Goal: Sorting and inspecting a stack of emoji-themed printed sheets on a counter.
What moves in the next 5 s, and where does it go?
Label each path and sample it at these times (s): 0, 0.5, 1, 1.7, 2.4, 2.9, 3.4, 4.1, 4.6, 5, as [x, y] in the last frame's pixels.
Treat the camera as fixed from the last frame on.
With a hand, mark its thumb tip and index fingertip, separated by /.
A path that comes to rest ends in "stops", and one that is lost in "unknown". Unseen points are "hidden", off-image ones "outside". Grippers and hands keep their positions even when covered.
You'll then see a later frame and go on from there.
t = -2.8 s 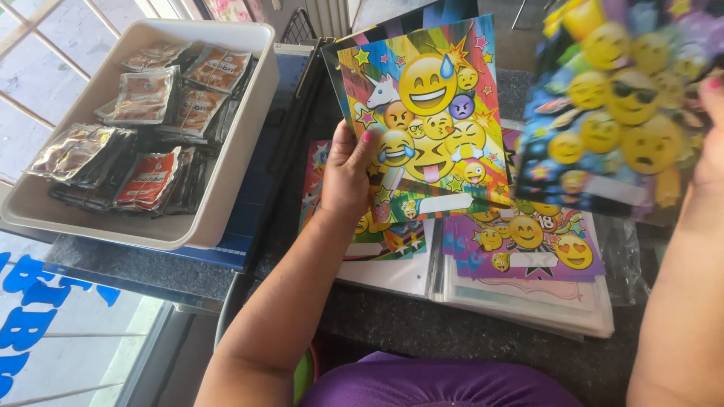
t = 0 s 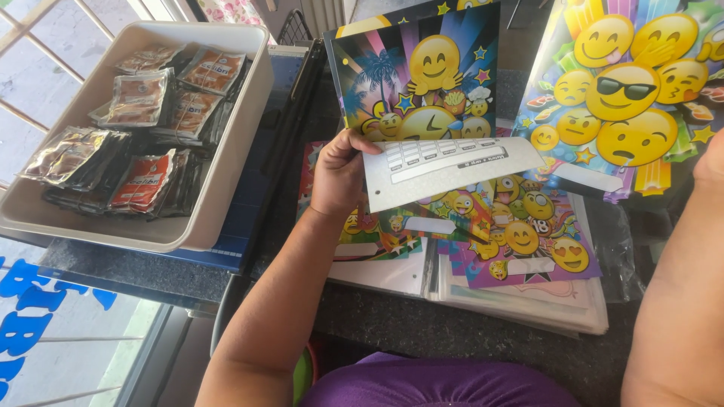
sunglasses emoji sheets: hidden hidden [608, 105] [603, 112] [518, 196] [536, 212] stops
yellow rainbow sheets with sweating emoji and unicorn: [443, 172] [444, 174] [416, 141] [373, 109] [381, 118] [427, 143] [458, 155] [466, 152] [548, 111] [569, 107]
black sheets with laughing and hugging emojis: [421, 90] [420, 90] [399, 51] hidden hidden hidden hidden hidden [359, 65] [347, 67]
left hand: [380, 152]/[380, 157] [377, 151]/[378, 158] [360, 138]/[353, 121] [332, 125]/[330, 126] [336, 129]/[337, 122] [367, 139]/[360, 140] [378, 143]/[379, 146] [371, 142]/[370, 149] [370, 144]/[369, 137] [362, 136]/[359, 132]

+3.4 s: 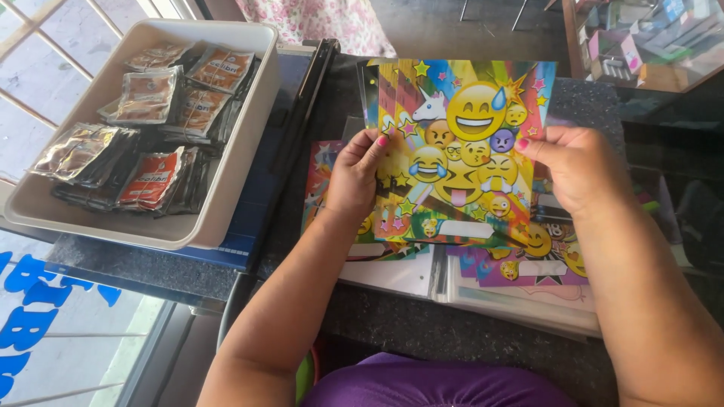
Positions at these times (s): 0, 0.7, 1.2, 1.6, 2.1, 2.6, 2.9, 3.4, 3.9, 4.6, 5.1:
yellow rainbow sheets with sweating emoji and unicorn: [464, 153] [470, 150] [550, 110] [574, 105] [609, 84] [548, 121] [487, 149] [500, 160] [595, 165] [560, 169] [594, 224]
bunch of blue eye-roll emoji sheets: hidden hidden [423, 154] [427, 144] [330, 91] [284, 88] [296, 87] [314, 87] [336, 99] [382, 115] [451, 156]
black sheets with laughing and hugging emojis: hidden hidden [367, 62] [355, 63] hidden hidden hidden hidden hidden hidden [453, 38]
left hand: [384, 139]/[386, 142] [379, 138]/[377, 145] [377, 140]/[376, 133] [369, 133]/[366, 128] [297, 112]/[301, 111] [276, 108]/[282, 93] [281, 109]/[283, 100] [297, 109]/[301, 103] [302, 120]/[316, 117] [334, 124]/[341, 128] [373, 132]/[368, 134]
right hand: [519, 146]/[518, 134] [514, 143]/[519, 127] [597, 107]/[603, 79] [620, 95]/[630, 70] [661, 82]/[652, 30] [597, 114]/[608, 95] [534, 137]/[537, 119] [548, 150]/[551, 131] [653, 160]/[667, 145] [603, 162]/[608, 148] [568, 150]/[576, 129]

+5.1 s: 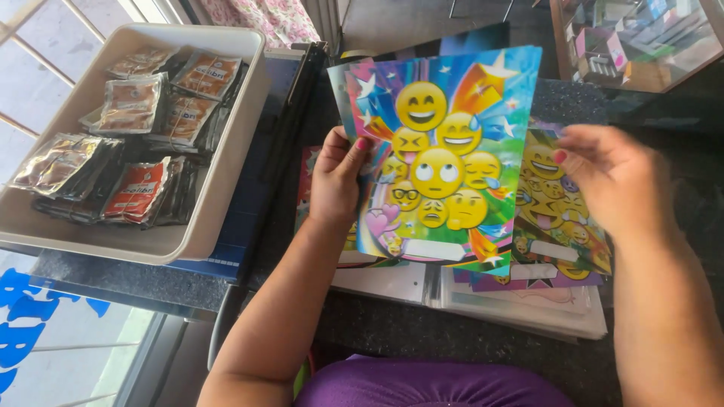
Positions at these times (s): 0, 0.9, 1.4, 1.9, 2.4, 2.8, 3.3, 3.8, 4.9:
bunch of blue eye-roll emoji sheets: [441, 164] [468, 175] [493, 163] [575, 125] [536, 195] [478, 208] stops
black sheets with laughing and hugging emojis: [441, 47] [381, 112] [381, 149] [428, 161] [402, 133] [366, 111] [500, 159] [513, 184] [709, 134]
black sheets with smirking and goofy emojis: hidden [384, 55] [374, 57] [406, 31] hidden hidden hidden [504, 49] [456, 133]
left hand: [363, 142]/[358, 143] [379, 153]/[377, 146] [381, 153]/[374, 146] [382, 157]/[340, 101] [347, 140]/[326, 104] [310, 128]/[280, 100] [443, 148]/[432, 121] [448, 158]/[446, 152] [409, 137]/[413, 130]
right hand: [556, 157]/[563, 136] [514, 162]/[519, 144] [546, 147]/[550, 133] [634, 121]/[621, 87] [567, 178]/[580, 156] [559, 169]/[589, 137] [594, 161]/[556, 131] [556, 172]/[561, 142] [659, 179]/[723, 120]

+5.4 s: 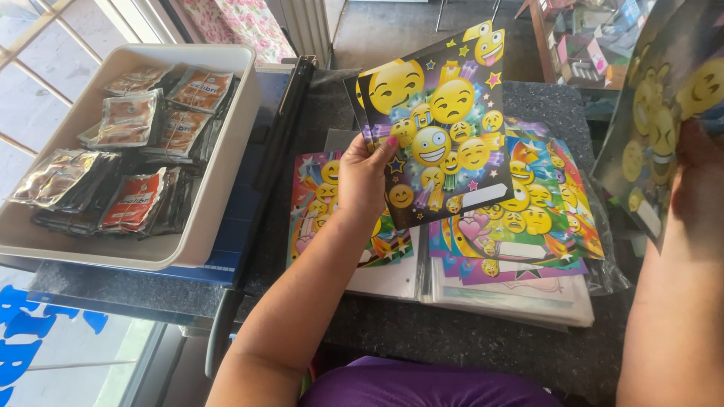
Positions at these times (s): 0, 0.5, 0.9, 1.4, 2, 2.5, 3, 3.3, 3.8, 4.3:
black sheets with laughing and hugging emojis: [667, 119] [609, 146] [643, 132] [578, 174] [560, 191] [556, 192] [559, 190] [565, 181] [519, 185] [518, 185]
black sheets with smirking and goofy emojis: [437, 133] [432, 129] [341, 85] [341, 96] [348, 123] [353, 126] [350, 157] [352, 171] stops
left hand: [394, 139]/[392, 129] [397, 141]/[389, 119] [299, 104]/[293, 93] [301, 113]/[302, 103] [310, 125]/[314, 120] [319, 124]/[319, 114] [315, 145]/[312, 137] [323, 167]/[281, 140] [441, 165]/[446, 177] [425, 151]/[417, 168]
right hand: [681, 109]/[671, 87] [651, 127]/[656, 95] [686, 121]/[682, 92] [615, 153]/[618, 141] [593, 168]/[597, 152] [589, 169]/[591, 152] [593, 165]/[592, 148] [600, 159]/[599, 142] [562, 162]/[563, 136] [562, 159]/[565, 142]

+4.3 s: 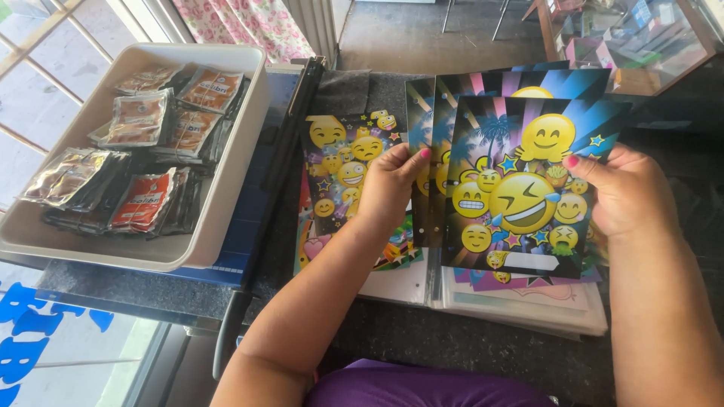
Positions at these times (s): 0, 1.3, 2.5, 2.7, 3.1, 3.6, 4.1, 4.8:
black sheets with laughing and hugging emojis: [523, 187] [512, 186] [505, 185] [499, 177] [550, 134] [535, 136] [534, 136] [523, 133]
left hand: [429, 152]/[421, 169] [430, 156]/[423, 149] [446, 171]/[435, 132] [443, 165]/[441, 133] [450, 171]/[453, 130] [452, 173]/[453, 131] [445, 176]/[452, 139] [453, 182]/[455, 150]
right hand: [567, 161]/[570, 145] [563, 151]/[562, 144] [558, 153]/[557, 144] [553, 161]/[535, 141] [586, 152]/[602, 117] [557, 163]/[576, 118] [555, 160]/[572, 122] [551, 165]/[557, 141]

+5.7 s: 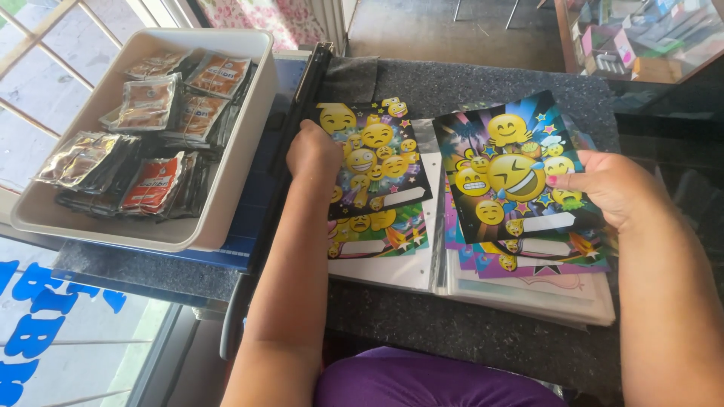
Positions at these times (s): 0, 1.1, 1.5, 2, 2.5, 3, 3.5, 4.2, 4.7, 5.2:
black sheets with laughing and hugging emojis: [509, 170] [628, 82] [595, 99] [509, 138] [523, 138] [529, 145] [528, 148] stops
black sheets with smirking and goofy emojis: [369, 158] [452, 153] [467, 176] [428, 171] [505, 223] [508, 223] [510, 227] [511, 230] stops
blue eye-roll emoji sheet: [368, 232] [368, 232] [368, 232] [368, 232] [368, 232] [368, 232] [363, 198] [367, 203] [375, 204] [378, 194]
left hand: [341, 144]/[316, 137] [401, 132]/[394, 121] [423, 144]/[418, 135] [416, 133]/[417, 130] [342, 121]/[325, 109] [359, 168]/[320, 147] [362, 168]/[328, 136] [370, 185]/[337, 143] [345, 150]/[330, 145] [334, 125]/[342, 97]
right hand: [548, 182]/[542, 168] [641, 119]/[642, 93] [621, 131]/[624, 112] [543, 158]/[545, 135] [555, 158]/[559, 134] [561, 164]/[561, 145] stops

